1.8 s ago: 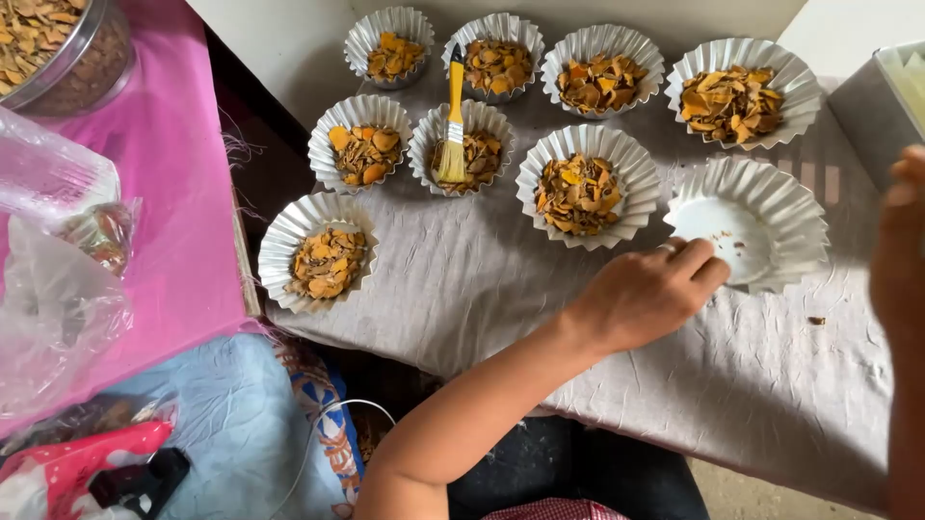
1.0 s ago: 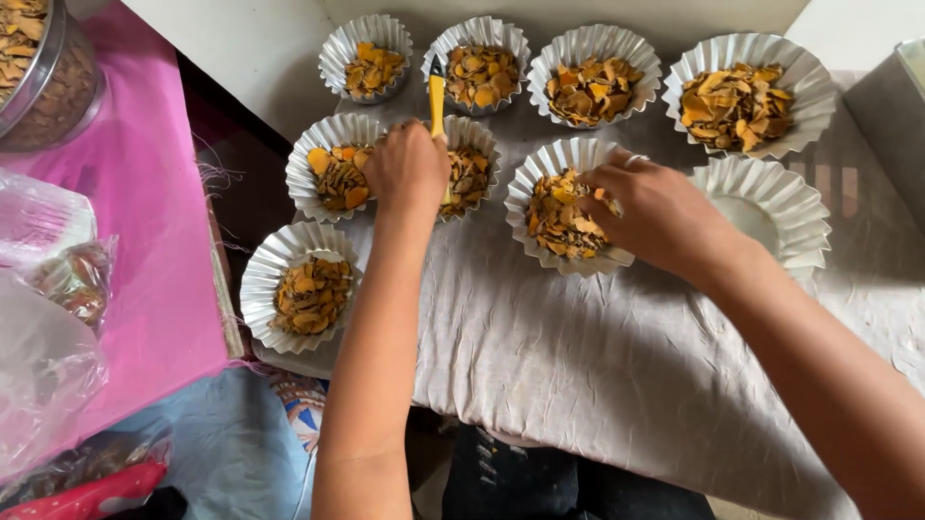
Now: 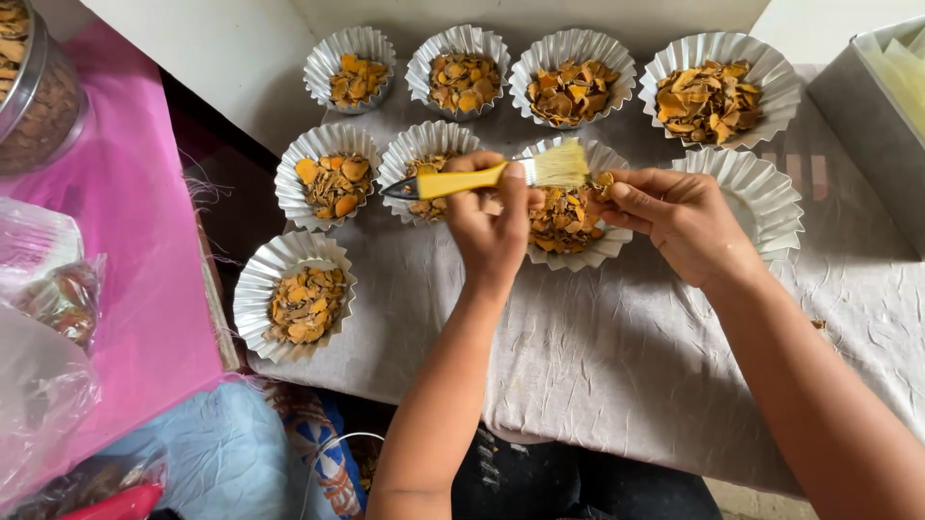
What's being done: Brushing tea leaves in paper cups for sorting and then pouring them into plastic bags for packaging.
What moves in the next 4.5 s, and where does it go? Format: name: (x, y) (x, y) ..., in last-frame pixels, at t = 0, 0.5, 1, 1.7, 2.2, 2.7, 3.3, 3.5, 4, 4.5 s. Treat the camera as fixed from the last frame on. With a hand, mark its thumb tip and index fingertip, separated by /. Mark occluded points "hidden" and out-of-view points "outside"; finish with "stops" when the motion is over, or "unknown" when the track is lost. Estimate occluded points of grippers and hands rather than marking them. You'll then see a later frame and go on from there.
yellow-handled brush: (491, 176) (481, 170) (481, 174) (509, 176) (475, 171) (500, 170) (591, 212) (599, 212) (519, 189) (534, 193)
pinch of dried orange tea pieces: (600, 185) (715, 193) (715, 230) hidden hidden hidden hidden hidden hidden hidden
pinch of dried orange tea pieces: hidden hidden hidden (601, 179) (643, 172) hidden hidden hidden hidden hidden
left hand: (527, 172)/(515, 163) (503, 166)/(497, 161) (502, 166)/(489, 159) (532, 175)/(525, 165) (501, 164)/(500, 165) (526, 167)/(527, 168) (611, 218)/(608, 211) (622, 219)/(621, 215) (544, 180)/(537, 168) (558, 188)/(554, 175)
right hand: (612, 187)/(604, 176) (727, 210)/(720, 188) (557, 234)/(562, 205) (590, 187)/(592, 161) (656, 183)/(648, 151) (656, 262)/(666, 198) (724, 284)/(725, 251) (748, 292)/(753, 249) (596, 226)/(601, 201) (641, 204)/(644, 188)

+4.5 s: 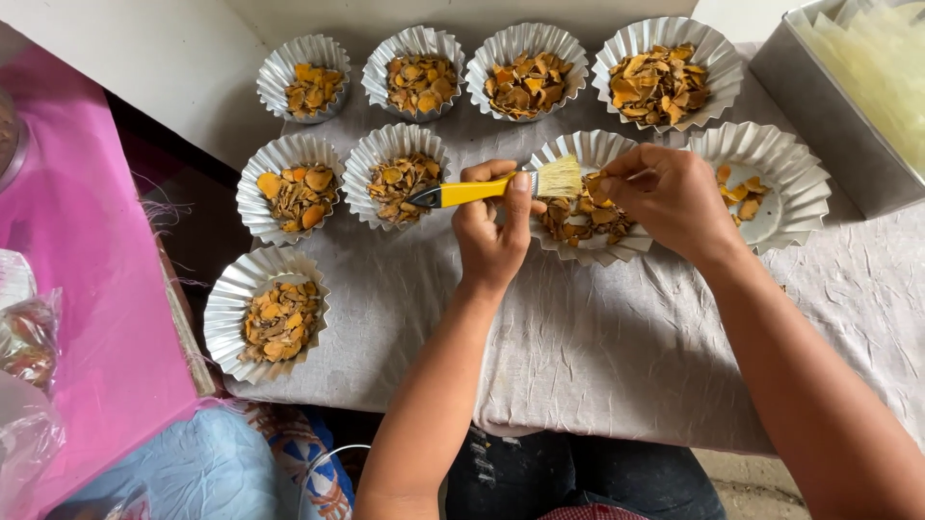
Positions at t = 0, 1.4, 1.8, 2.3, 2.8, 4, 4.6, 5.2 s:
pinch of dried orange tea pieces: hidden (559, 208) (597, 189) (637, 169) hidden hidden hidden hidden
right hand: (606, 190)/(607, 175) (564, 216)/(570, 207) (604, 197)/(601, 182) (653, 166)/(654, 153) (694, 181)/(698, 162) (690, 176)/(681, 163) (613, 227)/(618, 196) (614, 209)/(611, 194)

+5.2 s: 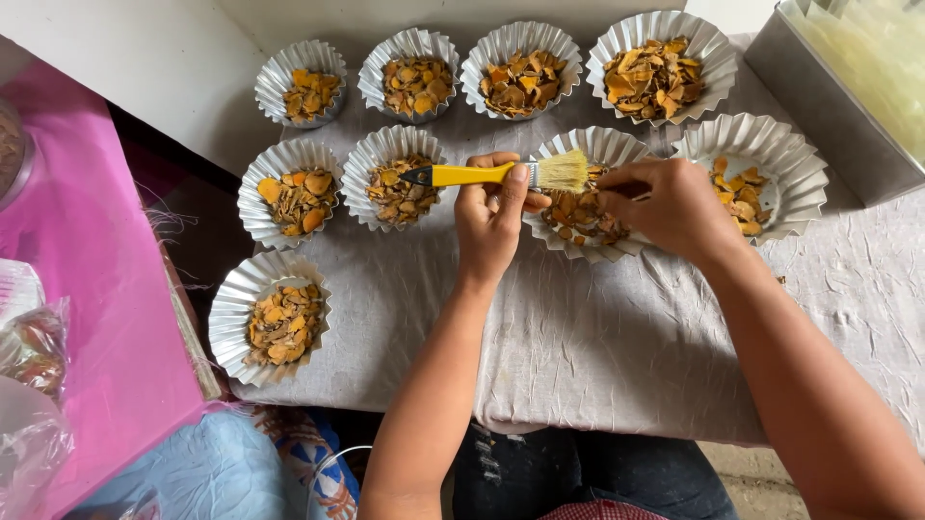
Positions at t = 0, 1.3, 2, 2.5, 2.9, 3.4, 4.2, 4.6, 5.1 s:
pinch of dried orange tea pieces: hidden hidden (604, 175) (666, 154) hidden hidden hidden hidden hidden
pinch of dried orange tea pieces: hidden hidden hidden hidden hidden (573, 213) (607, 171) (665, 156) hidden
left hand: (520, 172)/(519, 163) (513, 167)/(512, 160) (533, 175)/(532, 164) (532, 178)/(531, 173) (508, 168)/(504, 161) (507, 165)/(501, 158) (531, 182)/(526, 173) (523, 178)/(519, 170) (535, 175)/(530, 168)
right hand: (605, 205)/(602, 189) (598, 220)/(607, 193) (595, 188)/(596, 172) (669, 183)/(662, 165) (681, 185)/(692, 153) (579, 234)/(571, 203) (611, 173)/(609, 160) (673, 164)/(666, 151) (643, 215)/(643, 192)

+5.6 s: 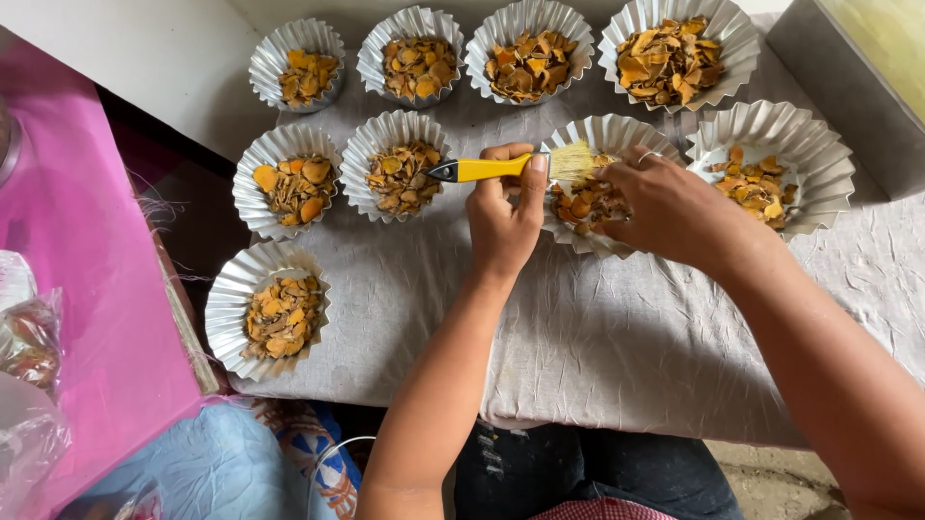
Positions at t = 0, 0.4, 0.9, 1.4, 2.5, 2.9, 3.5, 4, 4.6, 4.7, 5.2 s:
yellow-handled brush: (513, 168) (513, 167) (517, 170) (503, 171) (491, 169) (513, 184) (508, 183) (512, 169) (505, 169) (501, 168) (494, 165)
pinch of dried orange tea pieces: hidden (584, 205) (618, 172) (743, 160) hidden hidden hidden hidden hidden hidden hidden
pinch of dried orange tea pieces: hidden hidden hidden hidden (605, 161) (610, 167) (758, 146) hidden hidden hidden hidden
left hand: (535, 160)/(528, 153) (535, 162)/(529, 154) (539, 169)/(538, 163) (529, 168)/(527, 164) (519, 162)/(515, 157) (538, 174)/(530, 164) (536, 180)/(528, 166) (534, 164)/(526, 156) (528, 163)/(520, 153) (527, 162)/(518, 151) (519, 158)/(511, 148)
right hand: (608, 232)/(602, 194) (597, 212)/(598, 205) (607, 180)/(611, 169) (735, 177)/(738, 151) (599, 180)/(604, 167) (608, 181)/(607, 174) (764, 168)/(760, 148) (619, 234)/(626, 202) (602, 193)/(592, 182) (598, 189)/(588, 176) (564, 214)/(580, 173)

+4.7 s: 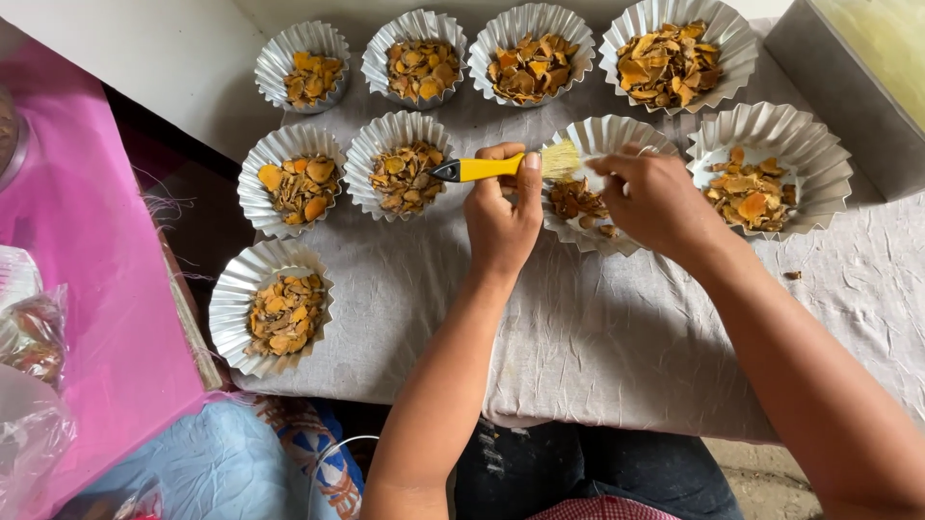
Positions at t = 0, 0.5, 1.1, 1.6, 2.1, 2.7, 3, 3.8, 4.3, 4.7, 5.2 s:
pinch of dried orange tea pieces: hidden (573, 193) (585, 201) (619, 159) hidden hidden hidden hidden hidden hidden hidden
pinch of dried orange tea pieces: hidden hidden hidden hidden hidden hidden (583, 208) (571, 217) (608, 157) (625, 158) hidden
right hand: (602, 188)/(591, 176) (568, 213)/(584, 173) (598, 208)/(598, 195) (627, 157)/(625, 149) (747, 167)/(747, 146) (633, 237)/(629, 222) (593, 209)/(595, 206) (569, 223)/(566, 208) (617, 172)/(614, 159) (642, 153)/(630, 142) (796, 164)/(791, 149)

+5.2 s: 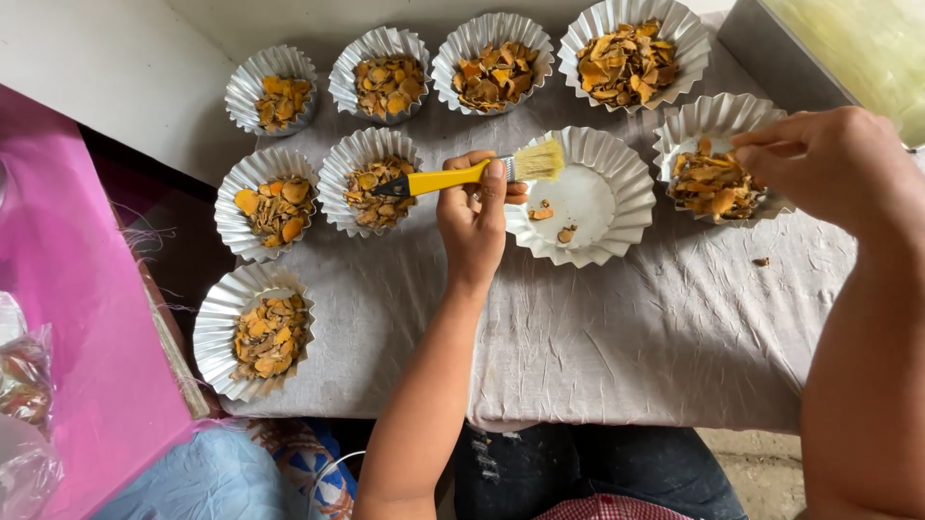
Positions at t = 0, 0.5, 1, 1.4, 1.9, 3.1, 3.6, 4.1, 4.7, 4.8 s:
yellow-handled brush: (471, 175) (470, 174) (468, 171) (460, 171) (452, 169) (459, 170) (455, 169) (463, 172) (449, 170) (455, 176)
pinch of dried orange tea pieces: hidden hidden (539, 216) (533, 215) (547, 199) hidden hidden hidden hidden hidden
left hand: (496, 168)/(497, 161) (495, 168)/(497, 162) (489, 162)/(490, 153) (478, 161)/(480, 153) (472, 161)/(475, 152) (479, 161)/(479, 154) (474, 160)/(474, 153) (483, 166)/(485, 155) (467, 162)/(473, 158) (469, 165)/(475, 162)
right hand: (750, 154)/(744, 140) (698, 147)/(685, 127) (552, 223)/(557, 222) (543, 232)/(539, 214) (552, 204)/(551, 192) (559, 220)/(557, 216) (529, 220)/(534, 217) (571, 175)/(570, 183) (754, 141)/(758, 135) (762, 139)/(756, 121)

